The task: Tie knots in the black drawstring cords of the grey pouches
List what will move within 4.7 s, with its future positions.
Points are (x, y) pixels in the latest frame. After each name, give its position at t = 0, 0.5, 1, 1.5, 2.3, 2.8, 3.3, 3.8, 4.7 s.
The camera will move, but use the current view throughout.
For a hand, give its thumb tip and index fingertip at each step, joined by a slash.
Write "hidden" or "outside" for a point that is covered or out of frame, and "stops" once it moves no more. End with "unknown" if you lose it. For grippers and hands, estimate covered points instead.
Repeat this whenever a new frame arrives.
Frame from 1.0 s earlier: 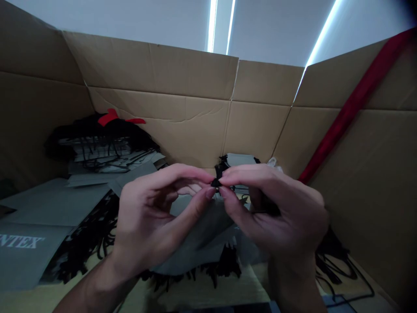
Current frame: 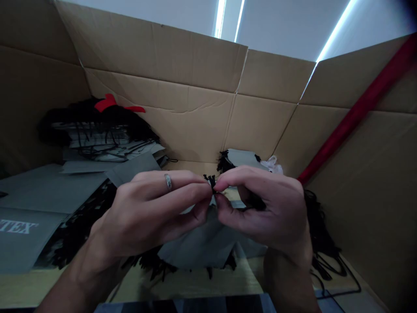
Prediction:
grey INTEX drawstring pouch: (199, 243) (190, 260) (204, 242) (181, 258) (202, 246) (199, 243) (205, 248) (199, 249) (198, 267)
grey INTEX drawstring pouch: (240, 245) (231, 251) (240, 242) (228, 244) (242, 248) (242, 258) (252, 257) (251, 261) (253, 264)
left hand: (207, 203)/(210, 201) (204, 199)/(208, 203) (209, 205)/(217, 203) (212, 188)/(214, 191) (217, 196)/(214, 213) (218, 200)/(211, 216) (212, 191)/(219, 206) (217, 196)/(219, 211) (220, 192)/(225, 210)
right hand: (222, 194)/(219, 198) (221, 199)/(219, 195) (224, 195)/(218, 197) (222, 189)/(224, 185) (206, 208)/(221, 196) (206, 211)/(217, 201) (217, 207)/(225, 175) (212, 187)/(236, 192) (234, 179)/(236, 191)

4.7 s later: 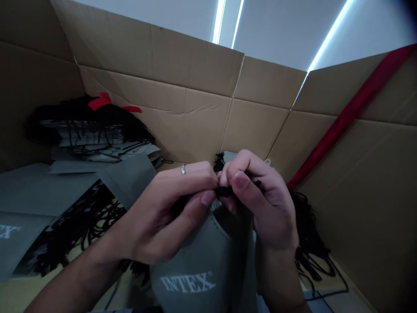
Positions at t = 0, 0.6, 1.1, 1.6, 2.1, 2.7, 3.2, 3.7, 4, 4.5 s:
grey INTEX drawstring pouch: (190, 270) (194, 243) (188, 243) (194, 262) (202, 246) (190, 246) (183, 280) (173, 266) (182, 253) (197, 236)
grey INTEX drawstring pouch: (244, 265) (242, 259) (226, 251) (237, 262) (253, 259) (235, 258) (251, 272) (243, 252) (251, 249) (255, 263)
left hand: (214, 194)/(219, 212) (207, 183)/(205, 202) (214, 191)/(213, 207) (217, 195)/(203, 218) (209, 181)/(212, 196) (216, 196)/(211, 213) (250, 215)/(218, 211) (208, 181)/(210, 196) (210, 184)/(219, 188) (215, 191)/(230, 198)
right hand: (227, 181)/(230, 193) (206, 196)/(226, 174) (199, 204)/(215, 188) (208, 214)/(221, 194) (211, 210)/(220, 164) (208, 216)/(218, 192) (242, 208)/(230, 208) (214, 200)/(226, 163) (225, 186)/(234, 183) (203, 228)/(213, 175)

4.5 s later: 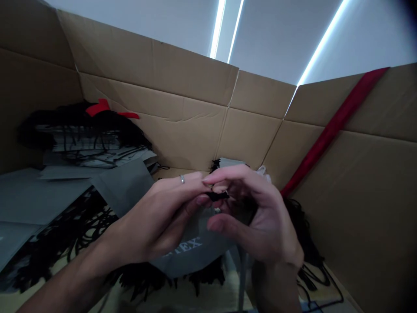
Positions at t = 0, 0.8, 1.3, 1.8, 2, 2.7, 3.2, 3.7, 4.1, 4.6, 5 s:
grey INTEX drawstring pouch: (190, 244) (179, 289) (184, 279) (183, 224) (185, 210) (184, 203) (173, 277) (185, 247) (191, 243) (196, 238) (197, 237)
grey INTEX drawstring pouch: (246, 270) (241, 279) (244, 275) (245, 275) (239, 262) (216, 238) (231, 273) (215, 266) (221, 260) (223, 259) (223, 244)
left hand: (209, 199)/(224, 206) (215, 215)/(200, 240) (207, 195)/(199, 221) (191, 175)/(198, 182) (180, 160)/(191, 163) (166, 137)/(161, 132) (208, 197)/(210, 207) (209, 194)/(208, 196) (210, 196)/(213, 190) (204, 186)/(206, 183) (207, 193)/(212, 188)
right hand: (196, 235)/(207, 183) (233, 212)/(212, 209) (258, 191)/(210, 169) (206, 238)/(217, 197) (214, 204)/(220, 188) (224, 190)/(216, 195) (187, 217)/(205, 232) (211, 191)/(214, 192) (209, 187)/(219, 178) (215, 194)/(217, 193) (214, 190)/(213, 188)

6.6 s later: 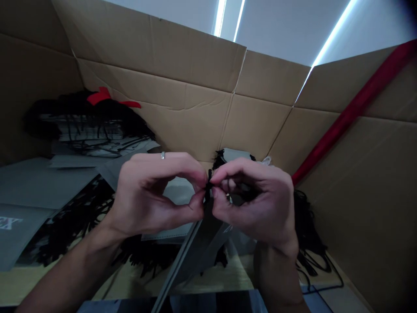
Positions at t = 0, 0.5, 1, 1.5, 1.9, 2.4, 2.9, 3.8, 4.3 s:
grey INTEX drawstring pouch: (184, 256) (182, 256) (188, 260) (190, 262) (196, 263) (188, 261) (198, 214) (196, 232) (195, 270)
grey INTEX drawstring pouch: (210, 248) (212, 237) (216, 234) (223, 238) (223, 238) (228, 236) (245, 213) (222, 243) (237, 261)
left hand: (202, 189)/(204, 194) (204, 187)/(211, 194) (208, 186)/(205, 192) (205, 187)/(207, 194) (207, 189)/(205, 196) (212, 195)/(222, 184) (195, 225)/(229, 161) (212, 191)/(212, 197) (216, 209)/(203, 237)
right hand: (214, 193)/(212, 188) (217, 188)/(211, 182) (217, 188)/(217, 188) (214, 186)/(213, 184) (215, 187)/(216, 190) (221, 182)/(224, 179) (228, 188)/(228, 193) (196, 200)/(209, 189) (176, 218)/(205, 191)

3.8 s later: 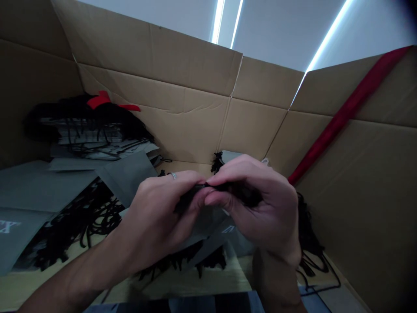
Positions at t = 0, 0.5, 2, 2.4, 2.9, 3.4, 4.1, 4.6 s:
grey INTEX drawstring pouch: (195, 230) (195, 265) (191, 250) (191, 245) (194, 237) (193, 237) (192, 237) (167, 263)
grey INTEX drawstring pouch: (220, 240) (234, 256) (226, 245) (227, 245) (227, 249) (226, 245) (217, 248) (201, 259)
left hand: (210, 192)/(211, 198) (215, 208)/(203, 235) (210, 174)/(201, 202) (210, 177)/(203, 202) (212, 183)/(209, 201) (214, 183)/(204, 206) (214, 188)/(206, 210) (210, 187)/(185, 216)
right hand: (196, 200)/(207, 190) (177, 217)/(204, 192) (205, 185)/(214, 175) (212, 178)/(216, 177) (207, 186)/(214, 182) (201, 192)/(210, 180) (197, 194)/(211, 187) (200, 189)/(209, 189)

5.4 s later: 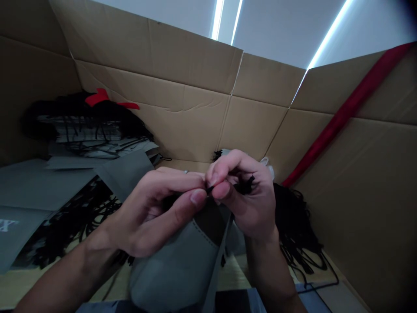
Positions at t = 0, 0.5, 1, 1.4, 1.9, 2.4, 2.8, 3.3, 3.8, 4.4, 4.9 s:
grey INTEX drawstring pouch: (173, 270) (165, 275) (167, 270) (187, 242) (181, 276) (173, 253) (173, 250) (161, 242) (160, 261) (159, 247) (161, 236)
grey INTEX drawstring pouch: (218, 256) (230, 258) (233, 251) (220, 251) (247, 272) (241, 242) (227, 248) (226, 227) (222, 248) (198, 223) (212, 207)
left hand: (205, 193)/(191, 222) (197, 175)/(174, 214) (203, 183)/(191, 211) (209, 191)/(196, 213) (206, 202)/(188, 228) (201, 180)/(189, 206) (209, 185)/(201, 198) (204, 178)/(197, 192) (218, 194)/(204, 204) (204, 177)/(189, 199) (191, 179)/(200, 187)
right hand: (194, 205)/(213, 190) (195, 210)/(206, 170) (201, 194)/(215, 175) (189, 206)/(210, 191) (224, 207)/(224, 190) (207, 198)/(222, 162) (200, 187)/(218, 178) (262, 170)/(240, 173) (226, 198)/(223, 168) (213, 182)/(220, 186) (224, 174)/(219, 179)

